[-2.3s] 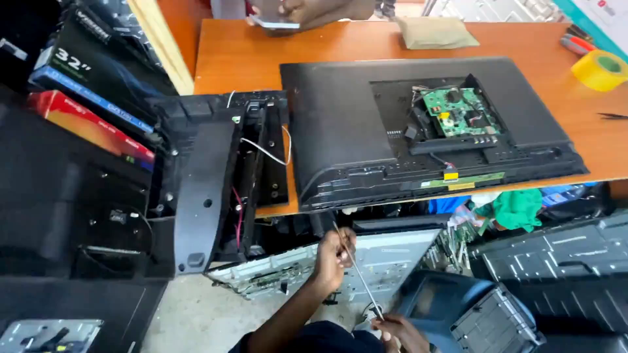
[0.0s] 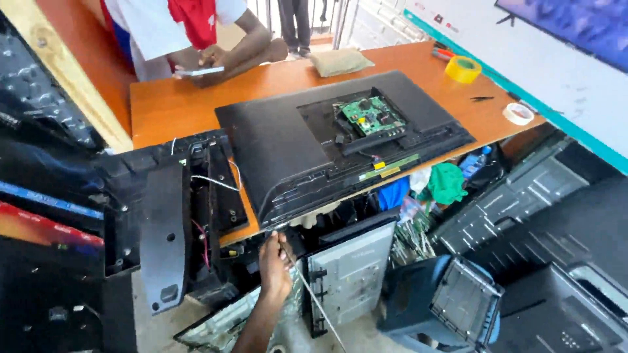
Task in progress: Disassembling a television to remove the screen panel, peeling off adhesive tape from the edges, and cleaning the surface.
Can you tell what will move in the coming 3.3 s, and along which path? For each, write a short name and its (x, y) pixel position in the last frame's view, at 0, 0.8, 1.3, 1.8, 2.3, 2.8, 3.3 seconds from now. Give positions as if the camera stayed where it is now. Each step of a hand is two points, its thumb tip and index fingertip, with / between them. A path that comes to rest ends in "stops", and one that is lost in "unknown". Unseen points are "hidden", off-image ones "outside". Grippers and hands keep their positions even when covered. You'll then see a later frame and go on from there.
long screwdriver with black and yellow handle: (322, 312) (314, 302) (316, 299) (311, 299) (313, 303) stops
left hand: (275, 232)/(285, 242) (277, 232)/(281, 248) (278, 236)/(286, 248) (280, 235)/(283, 249) (278, 235)/(278, 247) (271, 232)/(285, 225) (270, 226)/(287, 220)

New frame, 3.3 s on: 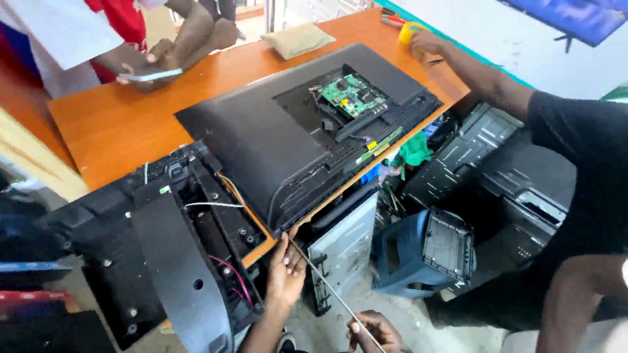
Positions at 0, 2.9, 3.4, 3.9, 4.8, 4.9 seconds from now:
long screwdriver with black and yellow handle: (343, 304) (432, 75) (447, 66) stops
right hand: (350, 321)/(351, 316) (422, 65)/(421, 64) (436, 72)/(435, 81) (380, 146)/(382, 144) stops

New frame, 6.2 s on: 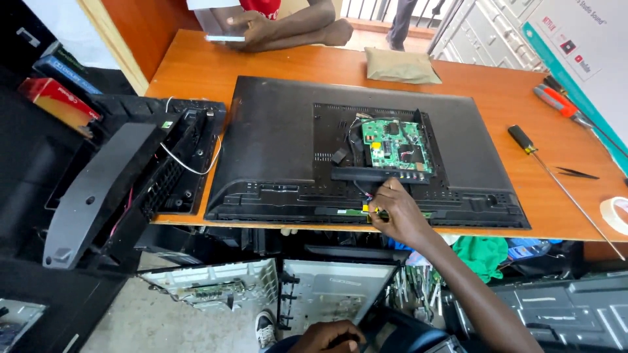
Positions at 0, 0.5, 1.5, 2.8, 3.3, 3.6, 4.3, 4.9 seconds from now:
black flat-screen television: (361, 151) (361, 151) (361, 151) (361, 151) (361, 151) (361, 151) (354, 163) (380, 162)
long black plastic bezel strip: (363, 224) (363, 224) (363, 224) (363, 224) (363, 224) (363, 224) (361, 229) (381, 228)
left hand: (358, 336)/(365, 341) (357, 335)/(366, 338) (357, 334)/(364, 338) (358, 336)/(365, 338) (293, 238)/(308, 242) (279, 218)/(302, 233) (277, 221)/(285, 228) (282, 220)/(285, 229)
right hand: (372, 212)/(371, 214) (368, 211)/(368, 212) (375, 204)/(378, 202) (375, 193)/(375, 198) (435, 221)/(438, 212) (423, 232)/(435, 219) (427, 228)/(435, 223) (424, 231)/(434, 225)

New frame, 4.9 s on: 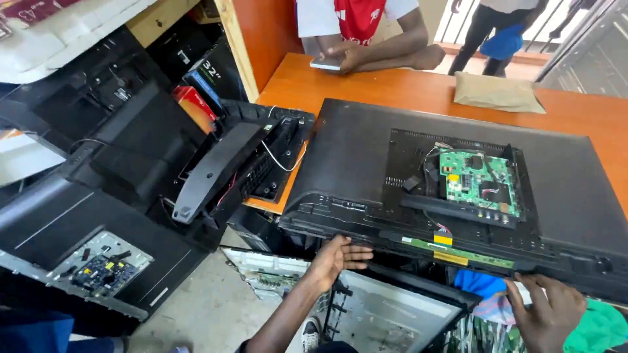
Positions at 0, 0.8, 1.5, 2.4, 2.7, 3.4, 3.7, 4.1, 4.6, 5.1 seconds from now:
black flat-screen television: (461, 196) (436, 196) (421, 184) stops
long black plastic bezel strip: (451, 267) (438, 262) (429, 258) (429, 261) (428, 279) outside (544, 350) (478, 339) (458, 321) hidden
left hand: (349, 236)/(351, 245) (344, 241)/(346, 247) (337, 234)/(348, 247) (338, 238)/(351, 240) (352, 259)/(366, 254) (400, 335)/(404, 335) (399, 338)/(402, 340) (377, 342)/(379, 344) outside (340, 328)/(351, 339)
right hand: (504, 282)/(518, 278) (539, 288)/(561, 273) (622, 295)/(602, 304) (608, 308)/(595, 315) (599, 335)/(593, 338) outside (543, 347)/outside (476, 348)/outside (458, 326)/(459, 321) (474, 318)/(481, 320)

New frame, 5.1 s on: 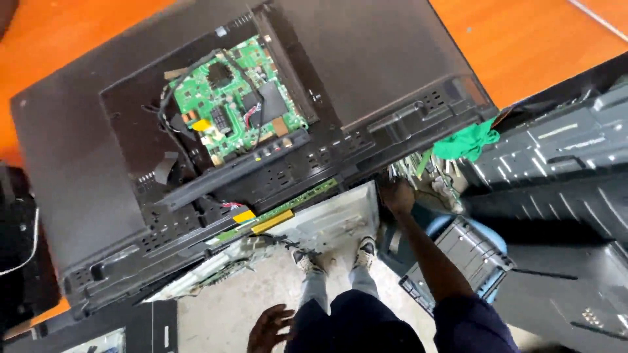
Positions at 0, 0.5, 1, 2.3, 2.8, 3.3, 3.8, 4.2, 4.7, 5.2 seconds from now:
black flat-screen television: (240, 118) (242, 117) (247, 108) (265, 118) (229, 69) outside outside outside outside (299, 94)
left hand: (265, 312)/(285, 306) (165, 290)/(134, 272) (161, 299)/(141, 288) outside outside unknown
right hand: (384, 185)/(392, 180) (381, 170)/(405, 147) (386, 178)/(384, 149) (431, 186)/(427, 153) outside unknown

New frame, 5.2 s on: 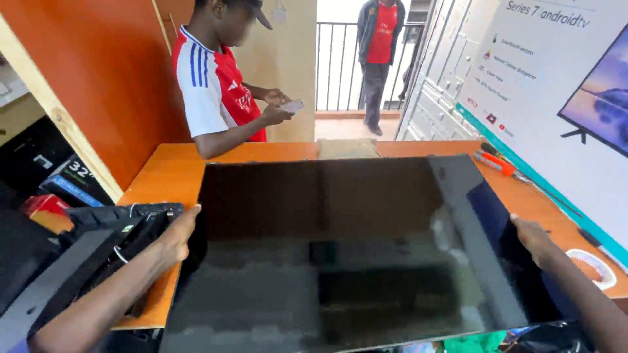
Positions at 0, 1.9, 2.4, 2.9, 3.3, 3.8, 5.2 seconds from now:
black flat-screen television: (353, 250) hidden hidden (275, 273) (325, 252) (310, 254) (306, 256)

